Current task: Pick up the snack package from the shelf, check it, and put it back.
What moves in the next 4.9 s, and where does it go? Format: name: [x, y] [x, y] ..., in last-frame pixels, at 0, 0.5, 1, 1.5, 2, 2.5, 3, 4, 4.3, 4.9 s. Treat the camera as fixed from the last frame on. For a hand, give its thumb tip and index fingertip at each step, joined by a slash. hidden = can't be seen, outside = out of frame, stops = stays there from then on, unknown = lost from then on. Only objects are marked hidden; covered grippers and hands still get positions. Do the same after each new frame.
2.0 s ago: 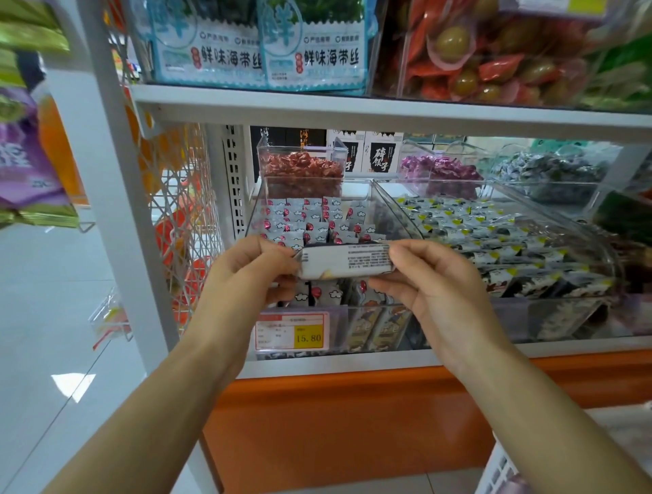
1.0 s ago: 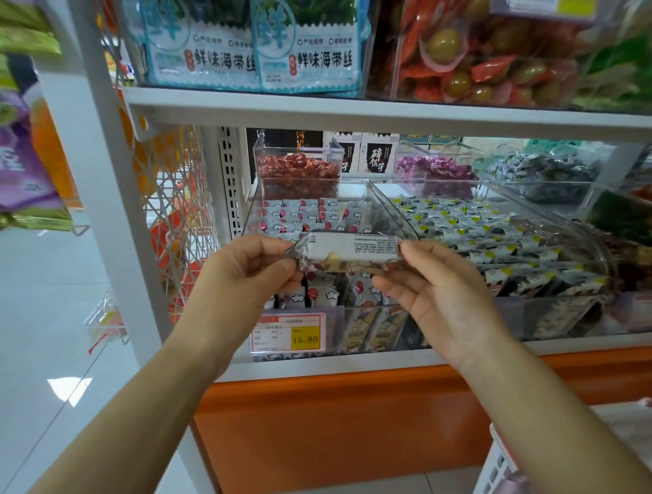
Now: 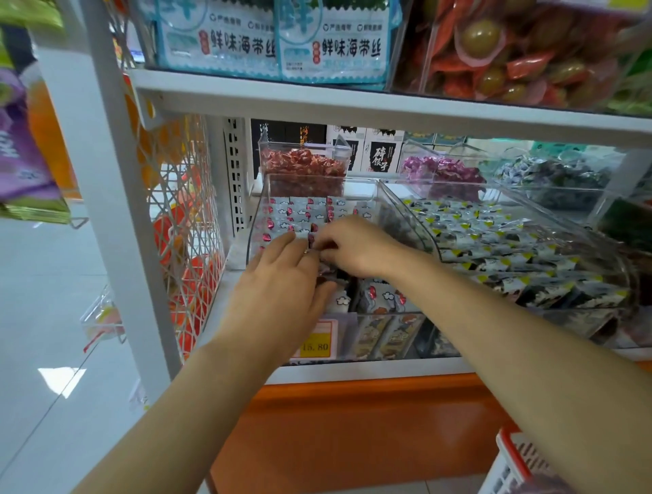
small white and yellow cartoon snack bar: hidden hidden [358, 217] [359, 264] [370, 263] [353, 253] [361, 260] [351, 261] [342, 263] [349, 263]
left hand: [338, 272]/[323, 237] [317, 264]/[306, 242] [316, 238]/[305, 198] [300, 246]/[323, 274] [315, 251]/[313, 294] [292, 259]/[302, 285] [294, 260]/[305, 271] [307, 248]/[307, 234] [286, 239]/[294, 254] [288, 244]/[301, 250]
right hand: [322, 245]/[311, 245] [316, 234]/[318, 233] [402, 190]/[400, 196] [411, 262]/[408, 260] [417, 254]/[415, 257] [421, 264]/[403, 246] [419, 255]/[418, 254] [391, 275]/[403, 276] [383, 282]/[395, 274] [397, 271]/[400, 268]

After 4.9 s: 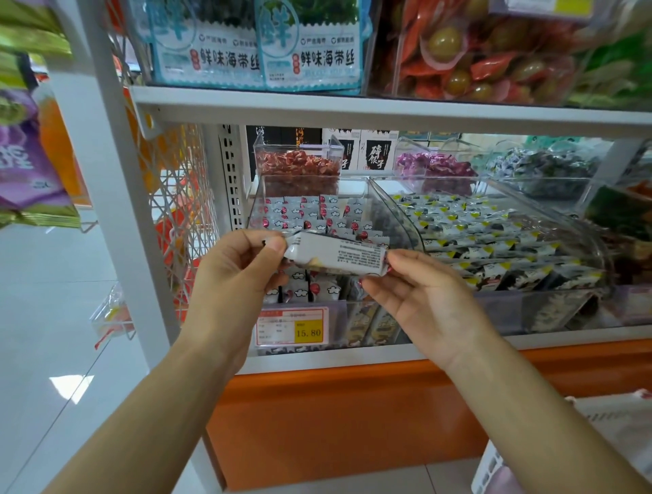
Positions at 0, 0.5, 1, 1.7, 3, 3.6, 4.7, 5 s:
small white and yellow cartoon snack bar: [335, 254] [332, 262] [347, 286] [337, 259] hidden hidden hidden hidden
small white and yellow cartoon snack bar: hidden hidden hidden hidden hidden [352, 231] [362, 244] [365, 241]
left hand: [279, 239]/[290, 243] [286, 241]/[284, 255] [320, 262]/[319, 244] [299, 229]/[306, 248] [323, 253]/[306, 234] [307, 226]/[298, 207] [305, 235]/[314, 236] [310, 225]/[324, 226]
right hand: [380, 260]/[383, 257] [378, 260]/[369, 254] [375, 257]/[390, 278] [356, 276]/[364, 245] [317, 220]/[318, 220] [394, 218]/[397, 221] [415, 242]/[412, 246] [415, 244]/[413, 247]

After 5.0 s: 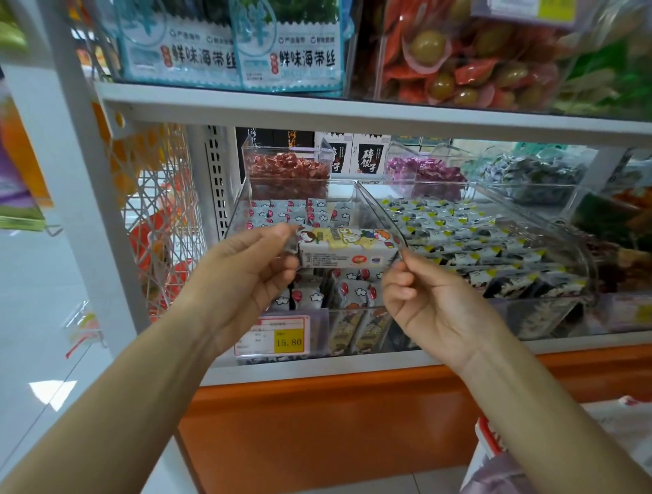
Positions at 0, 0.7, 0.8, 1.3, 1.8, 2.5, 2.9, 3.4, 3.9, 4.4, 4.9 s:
small white and yellow cartoon snack bar: [346, 247] [349, 244] [351, 246] [341, 240] [344, 247] [339, 254] [347, 255] [358, 210] [324, 194] hidden hidden
left hand: [290, 230]/[304, 232] [298, 242]/[299, 222] [302, 244]/[304, 224] [285, 238]/[289, 232] [294, 246]/[301, 221] [298, 233]/[302, 250] [297, 254]/[303, 249] [296, 223]/[304, 212] [307, 236]/[302, 230] [306, 250]/[294, 227] [304, 249]/[292, 229]
right hand: [398, 251]/[396, 254] [396, 245]/[384, 243] [395, 246]/[385, 244] [391, 249]/[380, 243] [388, 258]/[389, 237] [382, 263]/[388, 242] [394, 252]/[396, 249] [381, 202]/[397, 196] [326, 174]/[335, 167] [310, 216]/[293, 223] [293, 216]/[293, 214]

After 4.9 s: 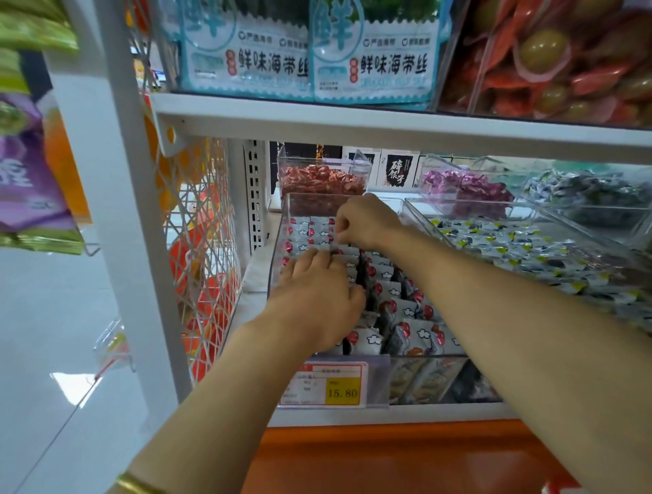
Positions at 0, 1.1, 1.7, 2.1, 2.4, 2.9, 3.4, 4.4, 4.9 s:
small white and yellow cartoon snack bar: hidden [406, 286] [411, 283] [409, 285] [414, 289] [423, 303] [405, 289] [402, 289] [414, 279]
left hand: [356, 278]/[339, 253] [343, 272]/[341, 286] [347, 275]/[351, 280] [346, 269]/[346, 280] [355, 276]/[369, 270] [374, 303]/[382, 268] [347, 274]/[355, 280] [331, 277]/[337, 262] [359, 283]/[355, 257]
right hand: [336, 236]/[335, 234] [468, 285]/[465, 293] [464, 300]/[467, 278] [461, 297]/[469, 277] [465, 284]/[468, 293] [477, 289]/[468, 291] [463, 288]/[452, 275] [472, 306]/[473, 276] [481, 276]/[471, 287]

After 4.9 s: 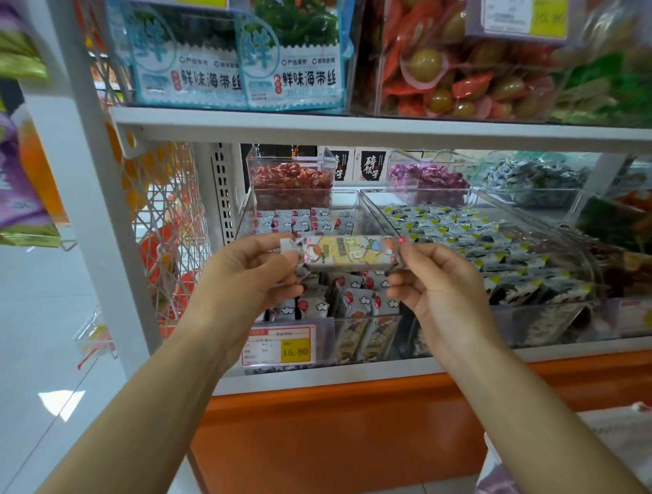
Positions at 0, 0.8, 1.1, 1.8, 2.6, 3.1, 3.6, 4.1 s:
small white and yellow cartoon snack bar: [345, 252] [352, 200] [319, 201] hidden hidden hidden hidden hidden
small white and yellow cartoon snack bar: hidden hidden hidden hidden hidden hidden [324, 215] [337, 240]
left hand: [298, 256]/[298, 237] [326, 236]/[305, 243] [325, 242]/[305, 239] [314, 248]/[298, 233] [313, 248]/[298, 237] [310, 247]/[295, 243] [289, 226]/[276, 198] [287, 234]/[294, 247]
right hand: [400, 246]/[391, 255] [377, 181]/[381, 181] [329, 174]/[332, 175] [302, 236]/[300, 226] [302, 214]/[301, 218] [298, 203]/[300, 207] [365, 194]/[359, 198] [385, 236]/[383, 239]

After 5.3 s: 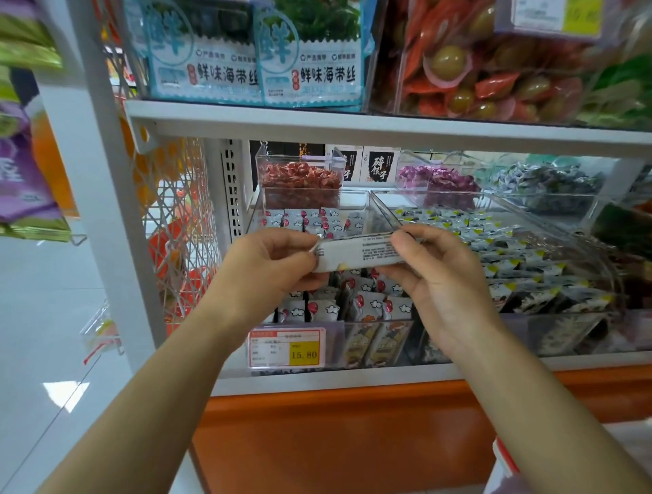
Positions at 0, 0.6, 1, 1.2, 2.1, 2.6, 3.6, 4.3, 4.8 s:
small white and yellow cartoon snack bar: [356, 252] [345, 245] [368, 246] [355, 241] [348, 243] [348, 246] [325, 197] hidden hidden
left hand: [315, 254]/[329, 244] [306, 247]/[308, 246] [322, 268]/[330, 245] [307, 244]/[312, 247] [304, 258]/[317, 226] [295, 233]/[306, 233] [332, 240]/[319, 238] [329, 236]/[305, 225] [323, 238]/[300, 229]
right hand: [399, 238]/[394, 229] [391, 234]/[380, 223] [416, 227]/[412, 231] [404, 234]/[407, 235] [390, 252]/[397, 213] [382, 246]/[385, 225] [331, 179]/[340, 180] [318, 197]/[313, 199] [320, 169]/[322, 172]

